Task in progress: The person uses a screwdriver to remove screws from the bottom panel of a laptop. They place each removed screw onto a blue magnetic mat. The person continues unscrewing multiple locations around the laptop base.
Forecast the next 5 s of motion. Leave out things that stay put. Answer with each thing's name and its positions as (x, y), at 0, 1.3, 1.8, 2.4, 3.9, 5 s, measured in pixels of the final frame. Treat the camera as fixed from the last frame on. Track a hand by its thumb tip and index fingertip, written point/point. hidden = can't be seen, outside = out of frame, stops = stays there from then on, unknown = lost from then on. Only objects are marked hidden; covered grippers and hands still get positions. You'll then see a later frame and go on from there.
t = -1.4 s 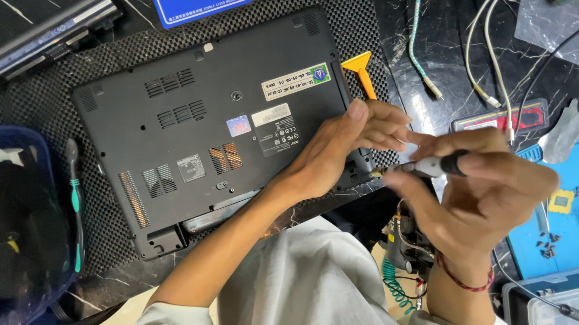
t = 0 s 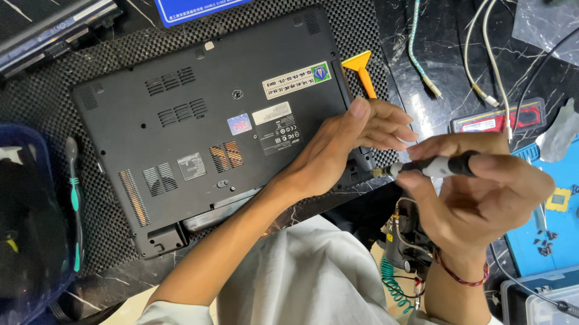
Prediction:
grey and black screwdriver: (434, 167) (439, 142) (444, 147) (498, 144) outside outside
small laptop screw: hidden hidden (368, 173) (378, 164) (254, 25) hidden
left hand: (357, 103)/(409, 126) (357, 106)/(406, 127) (359, 107)/(408, 128) (381, 139)/(403, 137) (257, 33)/(250, 7) outside
right hand: (402, 192)/(485, 163) (432, 152)/(494, 133) (406, 162)/(492, 126) (493, 150)/(573, 139) outside outside

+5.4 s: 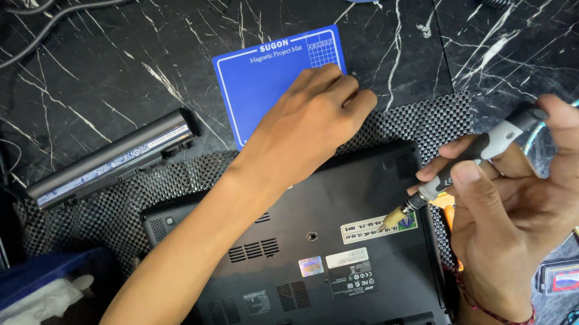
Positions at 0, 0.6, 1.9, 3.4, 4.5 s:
grey and black screwdriver: (469, 158) (457, 155) outside outside outside
left hand: (316, 111)/(347, 111) (387, 99)/(380, 104) outside/(361, 292) outside outside
right hand: (462, 163)/(544, 102) (449, 155)/(530, 102) (522, 324)/outside outside outside

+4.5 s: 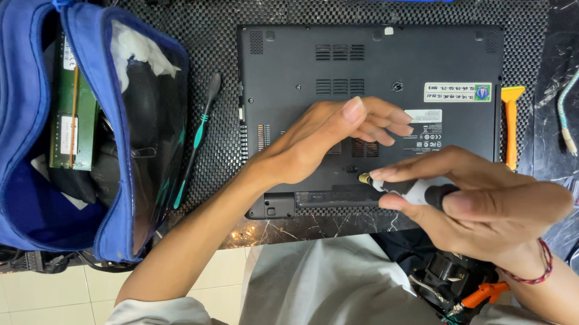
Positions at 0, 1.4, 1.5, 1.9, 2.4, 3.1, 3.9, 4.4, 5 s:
grey and black screwdriver: (412, 190) (411, 167) (415, 169) (405, 173) (401, 164) (398, 155) (406, 142) (406, 147) (463, 125)
small laptop screw: hidden hidden hidden hidden hidden hidden hidden (356, 181) (371, 170)
left hand: (357, 103)/(407, 121) (359, 107)/(408, 127) (358, 106)/(407, 128) (360, 107)/(407, 127) (358, 108)/(408, 130) (355, 107)/(405, 127) (358, 106)/(404, 127) (355, 105)/(406, 124) (370, 122)/(409, 129)
right hand: (420, 216)/(387, 178) (413, 167)/(450, 141) (378, 185)/(469, 141) (381, 192)/(456, 161) (398, 183)/(452, 154) (388, 171)/(437, 143) (401, 159)/(447, 116) (400, 166)/(443, 128) (425, 150)/(534, 106)

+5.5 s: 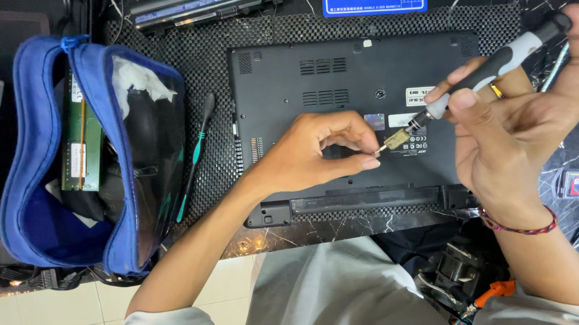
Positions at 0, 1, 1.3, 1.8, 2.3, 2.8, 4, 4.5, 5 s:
grey and black screwdriver: (475, 83) (513, 57) (513, 53) (488, 62) (477, 67) outside outside outside (481, 10)
small laptop screw: (375, 154) (375, 161) (368, 124) (344, 173) (357, 153) (424, 35) hidden hidden hidden
left hand: (375, 164)/(373, 154) (369, 171)/(374, 150) (360, 132)/(365, 127) (342, 169)/(352, 150) (357, 156)/(349, 157) (409, 38)/(422, 37) outside outside (369, 19)/(394, 29)
right hand: (458, 93)/(568, 20) (498, 65)/outside (500, 61)/outside (475, 71)/outside (464, 78)/(550, 5) outside outside outside (459, 33)/outside

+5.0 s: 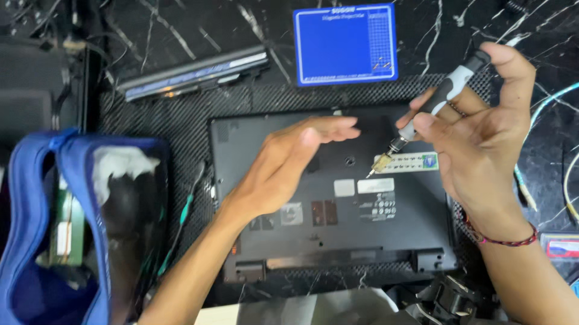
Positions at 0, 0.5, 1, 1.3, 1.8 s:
grey and black screwdriver: (434, 104) (413, 155) (415, 160) (415, 158) (415, 156)
left hand: (315, 133)/(351, 123) (315, 178)/(359, 161) (364, 161)/(409, 154) (360, 157)/(406, 156) (350, 150)/(403, 155)
right hand: (417, 119)/(482, 56) (397, 162)/(463, 122) (397, 171)/(463, 137) (399, 166)/(469, 135) (402, 164)/(467, 129)

